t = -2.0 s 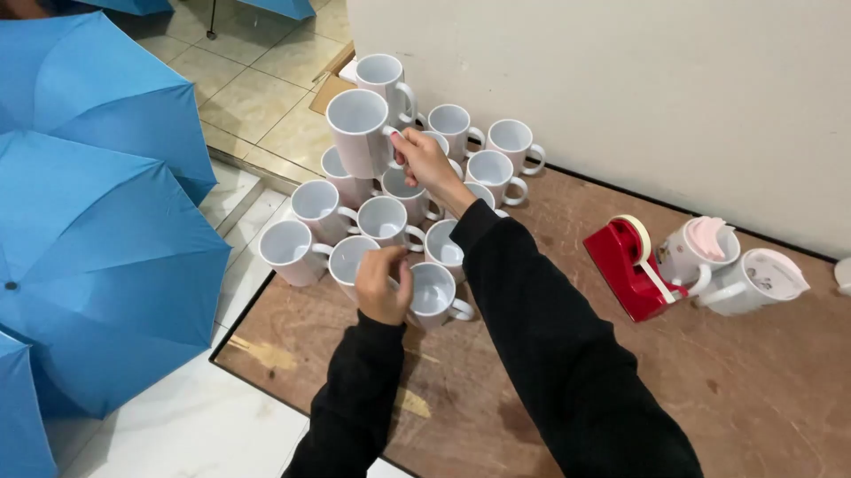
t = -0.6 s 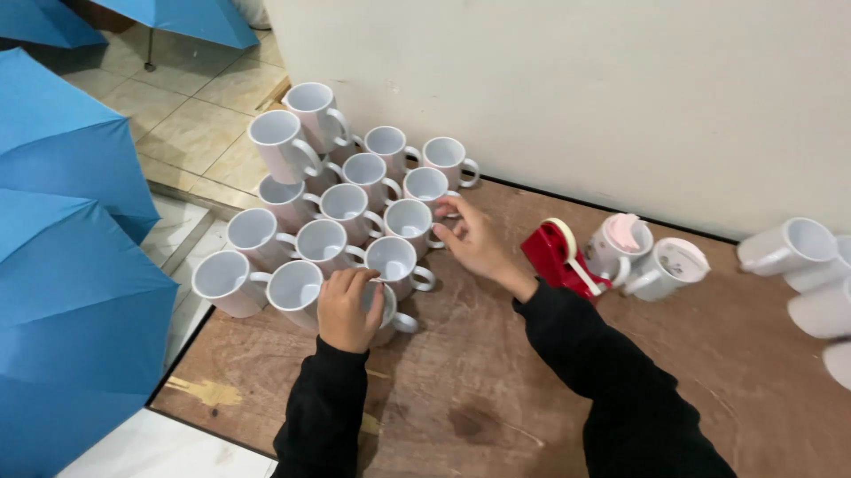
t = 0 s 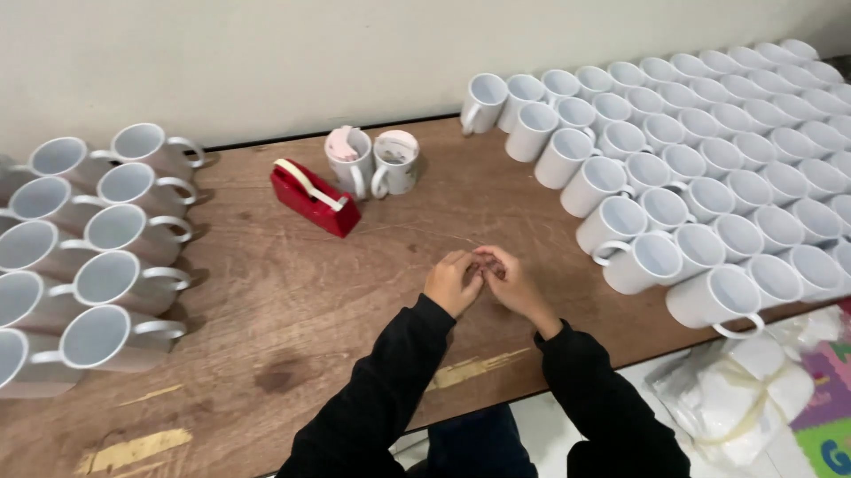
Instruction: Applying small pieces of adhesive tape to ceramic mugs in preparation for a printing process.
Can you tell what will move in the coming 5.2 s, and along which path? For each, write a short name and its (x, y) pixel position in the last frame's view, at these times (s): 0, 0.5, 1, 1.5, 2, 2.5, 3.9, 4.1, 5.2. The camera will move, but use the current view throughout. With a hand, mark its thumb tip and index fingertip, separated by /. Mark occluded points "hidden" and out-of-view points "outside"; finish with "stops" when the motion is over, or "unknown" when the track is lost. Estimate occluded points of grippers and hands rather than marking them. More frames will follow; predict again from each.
white ceramic mug: (642, 262) (642, 262) (649, 258) (579, 265) (403, 279) (384, 275) stops
pale pink transfer paper: hidden hidden hidden hidden hidden hidden (332, 125) (360, 203) (378, 279)
left hand: (479, 275)/(481, 265) (551, 273)/(557, 266) (620, 260)/(617, 250) (600, 273)/(583, 271) (401, 290)/(391, 290) (382, 276)/(370, 284) (380, 277)/(377, 279) (372, 270)/(375, 281) (370, 279)/(372, 280)
right hand: (483, 271)/(474, 252) (559, 275)/(557, 256) (623, 278)/(659, 276) (571, 279)/(612, 263) (410, 267)/(405, 254) (380, 257)/(371, 248) (341, 122)/(350, 133) (359, 162)/(364, 165) (388, 294)/(380, 254)

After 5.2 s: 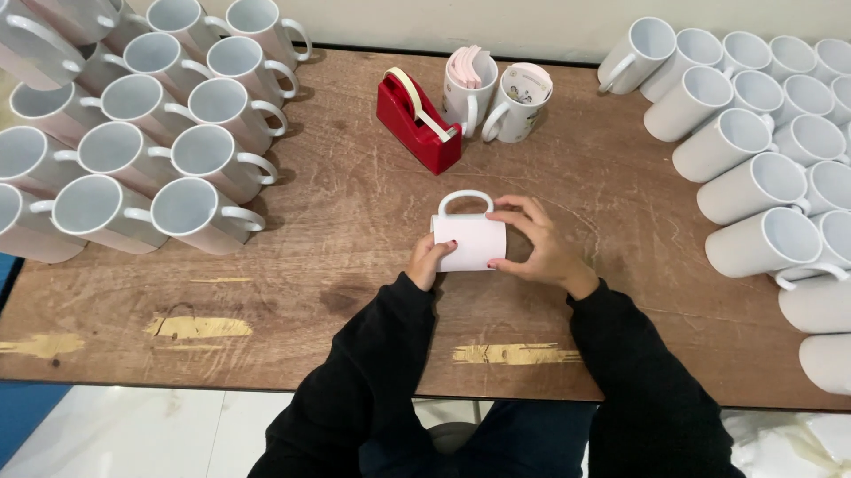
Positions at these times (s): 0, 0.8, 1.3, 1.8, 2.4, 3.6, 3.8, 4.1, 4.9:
small piece of adhesive tape: hidden hidden hidden hidden hidden hidden hidden (442, 131) (473, 151)
left hand: (455, 241)/(455, 243) (469, 262)/(462, 216) stops
right hand: (487, 264)/(489, 217) (488, 262)/(491, 220) (487, 262)/(491, 220) (486, 262)/(491, 220) (485, 266)/(491, 222) (454, 131)/(450, 128) (440, 133)/(439, 130) (442, 131)/(442, 133) (475, 153)/(471, 153)

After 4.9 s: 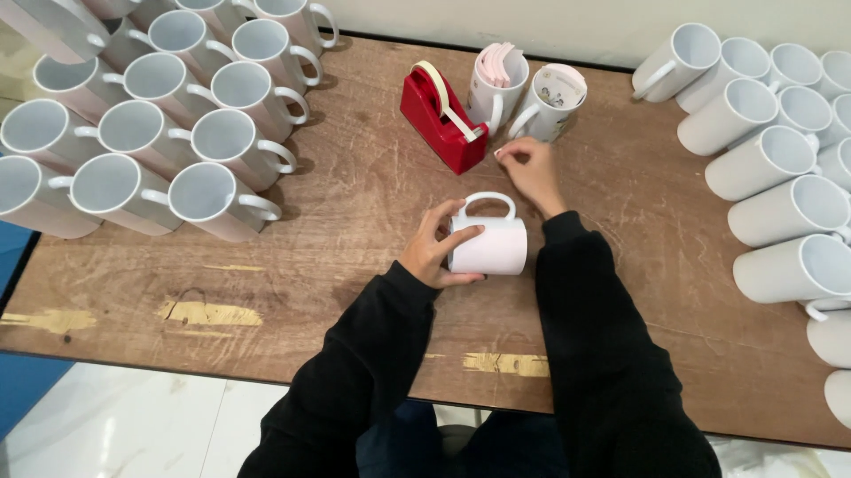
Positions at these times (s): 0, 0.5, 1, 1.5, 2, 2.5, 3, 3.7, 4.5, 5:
white ceramic mug: (487, 244) (486, 245) (484, 245) (484, 245) (484, 244) (484, 244) (486, 242) (488, 240) (484, 228) (484, 227)
pale pink transfer paper: (487, 250) (486, 250) (484, 250) (484, 250) (484, 250) (483, 250) (482, 247) (486, 242) (485, 229) (486, 227)
small piece of adhesive tape: (499, 154) (513, 226) (504, 225) (494, 225) hidden hidden hidden hidden hidden hidden
left hand: (482, 274)/(481, 227) (482, 275)/(480, 228) (482, 276)/(479, 229) (482, 275)/(479, 228) (482, 274)/(480, 229) (482, 274)/(480, 228) (485, 273)/(482, 222) (488, 269)/(465, 200) (480, 253)/(473, 247) (478, 253)/(473, 244)
right hand: (500, 157)/(496, 156) (511, 233)/(515, 222) (502, 228)/(505, 218) (493, 229)/(494, 226) (490, 229)/(494, 223) (490, 226)/(506, 210) (484, 242)/(486, 217) (485, 266)/(486, 228) (479, 213)/(489, 186) (464, 131)/(463, 126)

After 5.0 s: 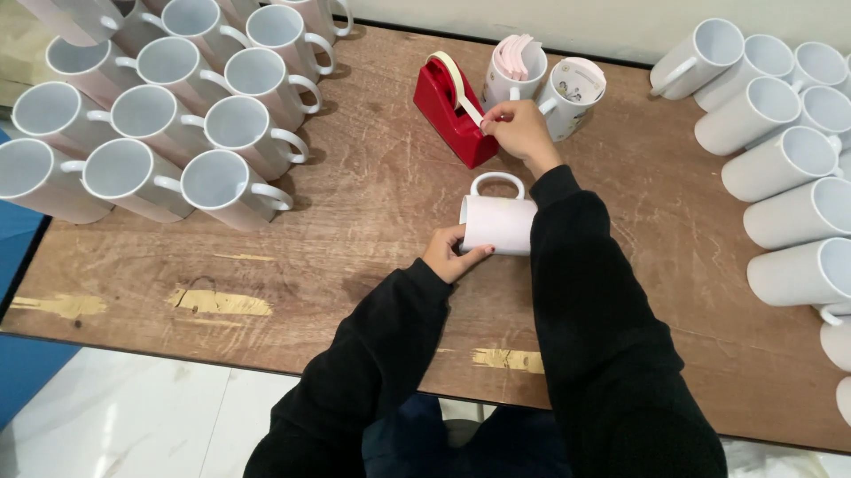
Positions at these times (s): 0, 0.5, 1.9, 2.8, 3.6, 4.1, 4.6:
white ceramic mug: (499, 224) (501, 226) (501, 227) (500, 227) (502, 225) (501, 226) (501, 249)
pale pink transfer paper: (500, 224) (502, 226) (503, 228) (502, 226) (501, 225) (500, 226) (502, 253)
small piece of adhesive tape: hidden (491, 140) (506, 255) (505, 254) (503, 253) hidden hidden
left hand: (491, 250)/(486, 241) (489, 252)/(485, 241) (492, 253)/(486, 246) (492, 254)/(486, 246) (491, 253)/(485, 245) (491, 253)/(486, 243) (490, 275)/(490, 252)
right hand: (480, 126)/(480, 121) (491, 141)/(489, 138) (509, 258)/(528, 251) (509, 248)/(529, 264) (498, 247)/(509, 212) (500, 262)/(512, 186) (519, 243)/(556, 187)

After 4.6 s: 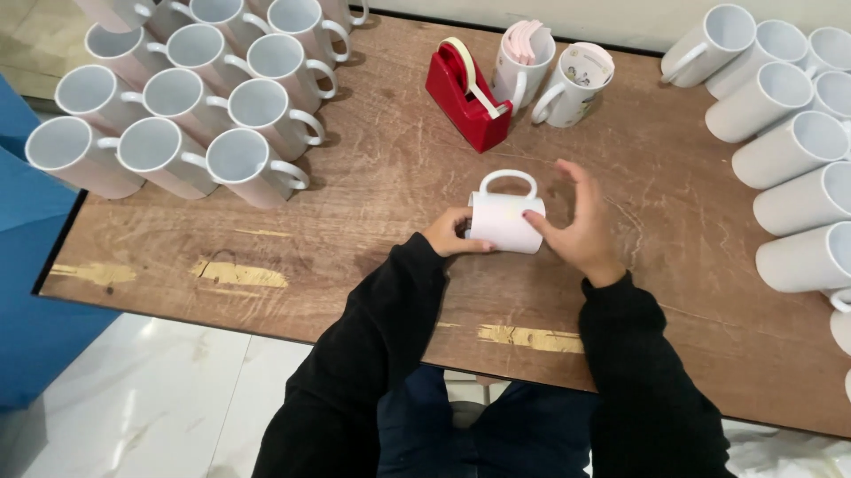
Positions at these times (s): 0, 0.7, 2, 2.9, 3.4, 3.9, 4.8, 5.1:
white ceramic mug: (505, 222) (503, 204) (507, 210) stops
pink transfer paper with printed design: hidden hidden (594, 44) (507, 192) (514, 197) (513, 205) stops
left hand: (494, 249)/(494, 227) (466, 193)/(478, 198) (493, 223)/(498, 210) (484, 212)/(492, 219) (485, 206)/(507, 188) (495, 223)/(509, 204) stops
right hand: (522, 214)/(559, 159) (528, 233)/(529, 201) (624, 43)/(629, 18) (527, 206)/(534, 170) (529, 221)/(541, 186) (528, 248)/(536, 175) (530, 233)/(536, 184) (531, 235)/(535, 184)

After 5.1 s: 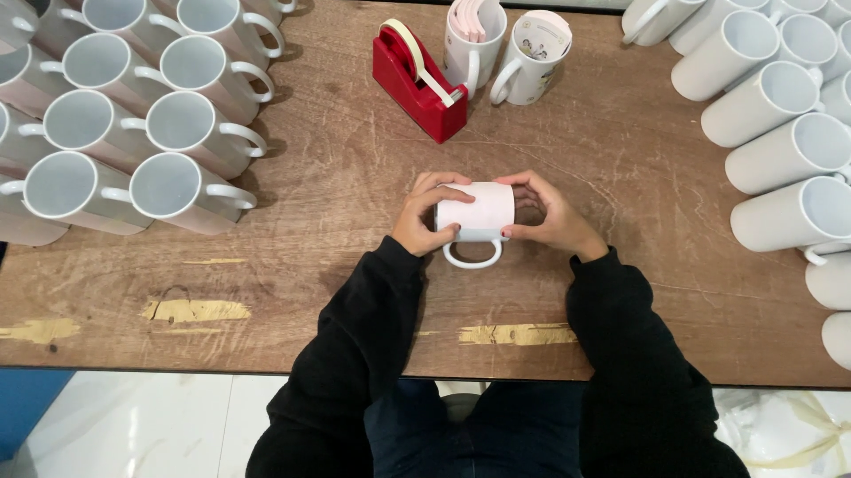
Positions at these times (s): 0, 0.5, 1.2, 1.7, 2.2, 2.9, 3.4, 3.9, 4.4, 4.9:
small piece of adhesive tape: hidden hidden hidden hidden hidden (450, 107) (467, 106) (477, 182) stops
right hand: (499, 236)/(498, 180) (498, 237)/(499, 181) (499, 239)/(498, 183) (509, 153)/(509, 125) (439, 95)/(439, 94) (454, 110)/(455, 108) (469, 110)/(473, 114) (487, 175)/(479, 180) (472, 191)/(474, 183) (470, 191)/(482, 172)

